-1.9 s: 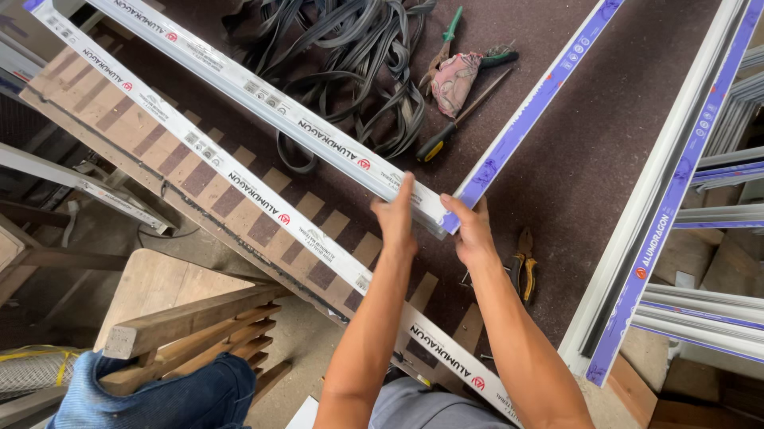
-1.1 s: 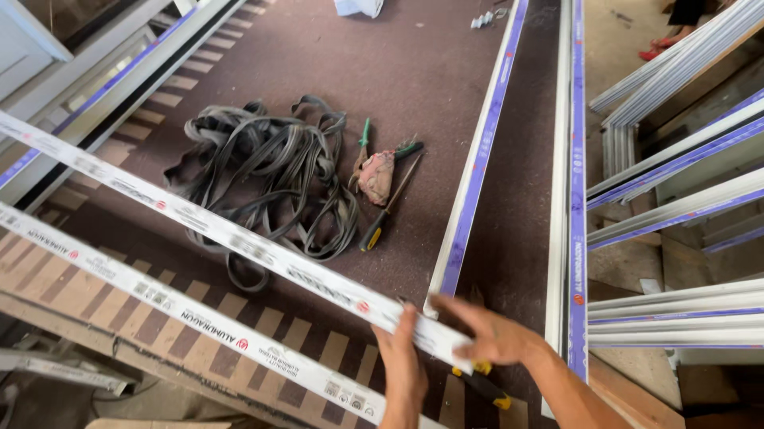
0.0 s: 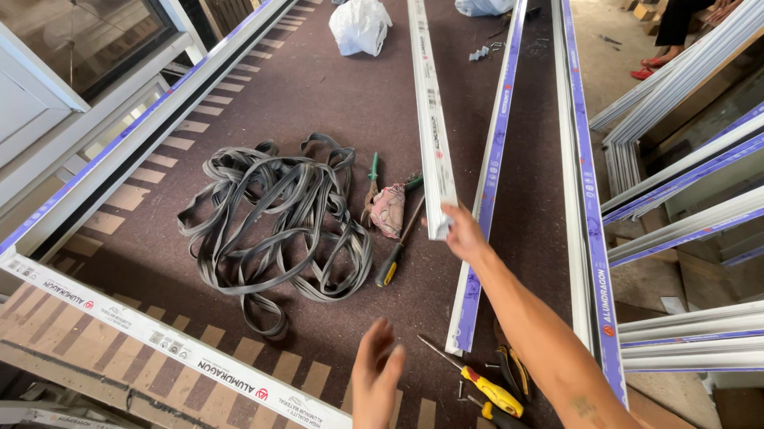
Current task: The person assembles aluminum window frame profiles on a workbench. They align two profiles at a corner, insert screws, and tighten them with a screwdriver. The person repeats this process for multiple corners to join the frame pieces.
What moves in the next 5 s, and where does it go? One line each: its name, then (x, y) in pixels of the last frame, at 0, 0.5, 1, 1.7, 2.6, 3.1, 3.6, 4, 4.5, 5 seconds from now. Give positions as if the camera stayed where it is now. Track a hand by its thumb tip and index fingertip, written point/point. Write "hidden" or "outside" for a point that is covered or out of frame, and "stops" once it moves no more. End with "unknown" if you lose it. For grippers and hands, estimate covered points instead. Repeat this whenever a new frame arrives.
short white aluminum profile: (430, 107) (431, 136) hidden hidden hidden hidden hidden hidden hidden hidden
long white aluminum frame profile: (173, 346) (173, 346) (173, 346) (173, 346) (173, 346) (173, 346) (350, 421) (378, 418) (392, 419) (391, 427)
aluminum frame profile with purple film: (585, 179) (585, 179) (585, 179) (585, 179) (585, 179) (585, 179) (585, 179) (645, 421) outside outside
yellow and red screwdriver: (483, 385) (483, 385) (483, 385) (483, 385) outside outside outside outside outside outside
left hand: (399, 350)/(380, 323) (324, 423)/(308, 406) outside outside outside outside outside outside outside outside
right hand: (443, 204)/(437, 192) (431, 190)/(439, 179) (513, 419)/(509, 404) (472, 392)/(477, 387) outside outside (633, 427)/(636, 428) outside/(610, 417) outside/(599, 428) outside/(596, 426)

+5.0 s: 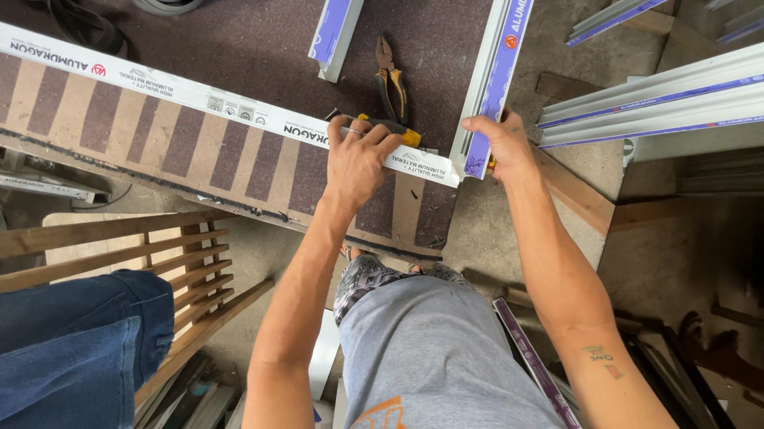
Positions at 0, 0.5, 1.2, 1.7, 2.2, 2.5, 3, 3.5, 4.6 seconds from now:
long white aluminum frame profile: (221, 105) (234, 112) (247, 101) (255, 90) (339, 162) stops
aluminum frame profile with purple film: (495, 83) (495, 75) (504, 66) (498, 79) (460, 88) stops
yellow and red screwdriver: (493, 161) (490, 149) (501, 104) (501, 98) (488, 236) (493, 240) (515, 275) (536, 258) (526, 221)
small metal screw: hidden hidden hidden hidden hidden hidden (456, 212) (456, 213) (438, 174)
left hand: (391, 160)/(396, 143) (398, 170)/(399, 145) (407, 155)/(410, 122) (408, 153)/(416, 118) (461, 229)/(461, 215) (467, 221)/(472, 220) (447, 214)/(447, 209) (445, 212)/(454, 205) (443, 186)/(451, 172)
right hand: (469, 122)/(472, 109) (463, 113)/(470, 102) (462, 110)/(469, 100) (462, 110)/(470, 102) (482, 234)/(477, 224) (488, 240)/(483, 226) (513, 290)/(518, 262) (540, 278)/(539, 250) (532, 238)/(526, 213)

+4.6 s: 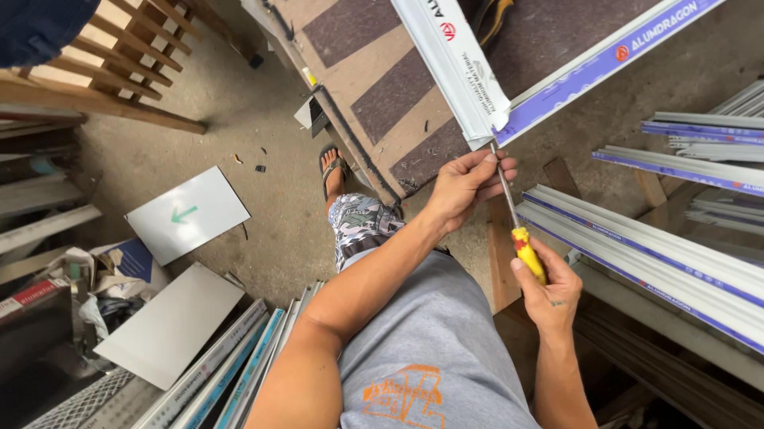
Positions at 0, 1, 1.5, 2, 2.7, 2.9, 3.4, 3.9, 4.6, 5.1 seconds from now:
yellow and red screwdriver: (523, 244) (538, 222) (537, 219) (548, 217) (549, 216) (549, 218) (546, 214) (539, 214) (541, 213) (547, 213)
small metal screw: (493, 147) (499, 135) (510, 130) stops
left hand: (490, 158)/(502, 155) (494, 139)/(508, 134) (510, 148)/(512, 129) (518, 147)/(517, 130) (519, 144)/(517, 129) (519, 145)/(517, 130) (510, 140)/(520, 125) stops
right hand: (516, 261)/(529, 238) (531, 238)/(547, 213) (531, 249)/(547, 222) (580, 225)/(548, 216) (579, 232)/(554, 217) (572, 226)/(550, 221) (544, 240)/(558, 217) (539, 238)/(558, 216) (534, 234)/(555, 214) (534, 229)/(560, 220)

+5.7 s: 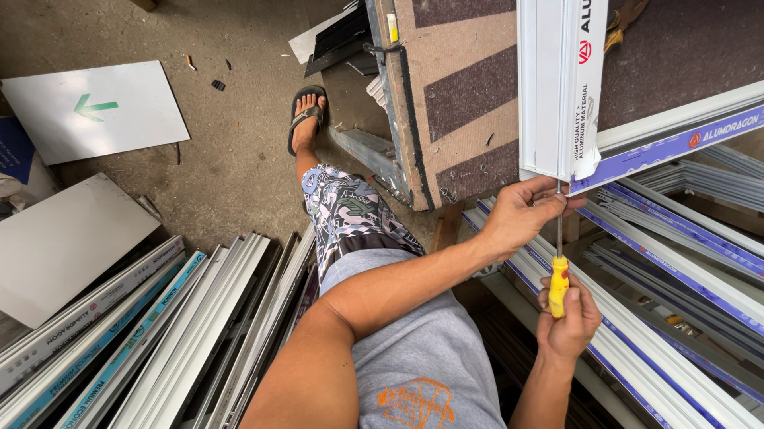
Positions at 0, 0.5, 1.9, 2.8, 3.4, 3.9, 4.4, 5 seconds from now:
long white aluminum frame profile: (560, 86) (560, 86) (560, 86) (554, 60) outside outside outside outside
yellow and red screwdriver: (559, 274) (555, 273) (547, 274) (536, 284) (532, 297) (578, 311) (618, 317) (625, 324)
small metal screw: (559, 186) (559, 186) (553, 184) (564, 215) stops
left hand: (561, 201)/(573, 184) (563, 199)/(573, 184) (563, 198)/(570, 181) (525, 196)/(568, 150) (533, 205)/(571, 153) (528, 208)/(587, 157) (520, 206)/(588, 161) (520, 202)/(574, 158)
right hand: (575, 288)/(565, 272) (560, 294)/(569, 282) (532, 291)/(560, 285) (527, 291)/(546, 289) (537, 308)/(550, 300) (565, 317)/(585, 321) (606, 333)/(629, 326) (613, 327)/(636, 328)

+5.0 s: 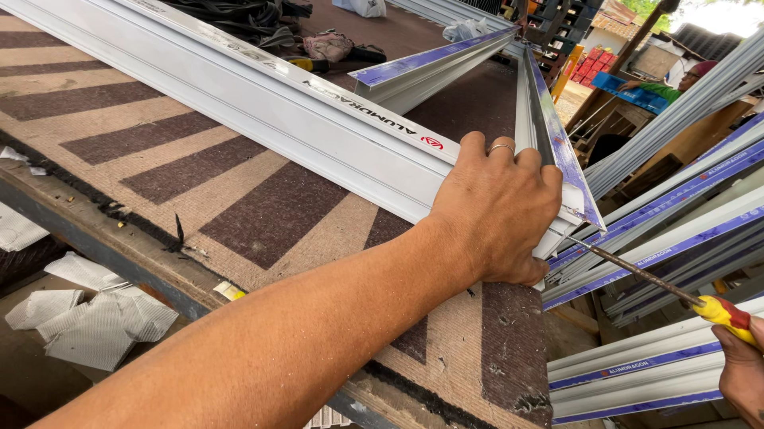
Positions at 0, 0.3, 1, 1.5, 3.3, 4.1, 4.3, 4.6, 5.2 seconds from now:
long white aluminum frame profile: (257, 95) (264, 87) (341, 108) (351, 110) (270, 85) (278, 83) (274, 82) (290, 82) (289, 143)
yellow and red screwdriver: (719, 312) (711, 311) (708, 319) (697, 312) (688, 292) (691, 309) (693, 315) (678, 364) (693, 405)
left hand: (534, 282)/(518, 196) (536, 281)/(518, 191) (557, 267)/(530, 192) (552, 266)/(537, 192) (548, 272)/(558, 187) (559, 285)/(549, 194) (566, 275)/(549, 185) (561, 270)/(554, 188) (535, 335)/(526, 260)
right hand: (723, 326)/(727, 303) (714, 332)/(723, 306) (707, 335)/(732, 319) (710, 339)/(720, 324) (661, 314)/(676, 291) (660, 314)/(677, 290) (679, 319)/(695, 291) (688, 371)/(657, 347) outside/(700, 391)

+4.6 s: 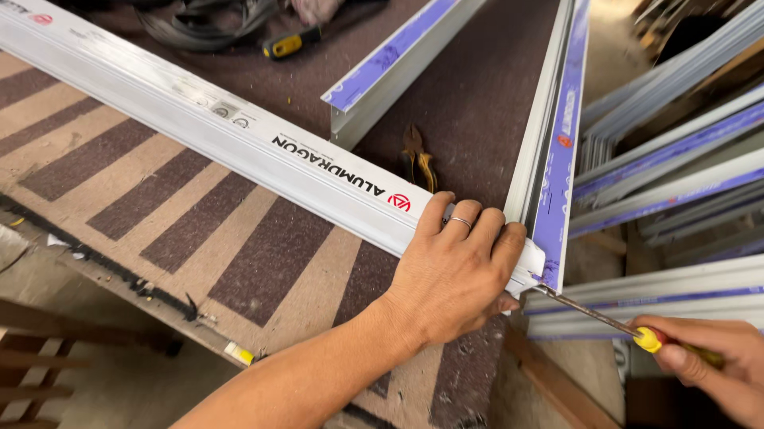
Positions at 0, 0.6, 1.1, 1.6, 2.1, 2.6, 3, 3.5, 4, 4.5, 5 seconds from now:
long white aluminum frame profile: (239, 131) (260, 178) (295, 178) (313, 177) (306, 173) (255, 128) (75, 12) outside (274, 168) (326, 200) (343, 204)
yellow and red screwdriver: (654, 342) (627, 405) (643, 410) (663, 403) (657, 406) (659, 401) (615, 397) (639, 399) (633, 391) (635, 377) (641, 367)
left hand: (510, 308)/(513, 228) (486, 352)/(485, 288) (500, 346)/(489, 285) (516, 347)/(501, 282) (514, 349)/(499, 285) (519, 338)/(507, 278) (529, 335)/(511, 283) (527, 340)/(513, 282) (511, 339)/(499, 284) (502, 329)/(494, 274) (505, 326)/(497, 267)
right hand: (661, 350)/(640, 322) (636, 426)/(637, 396) outside/(653, 395) (685, 428)/(675, 392) (683, 427)/(669, 398) (678, 428)/(671, 394) (631, 428)/(619, 380) outside/(637, 386) outside/(647, 395) (660, 410)/(637, 372) (679, 390)/(650, 362)

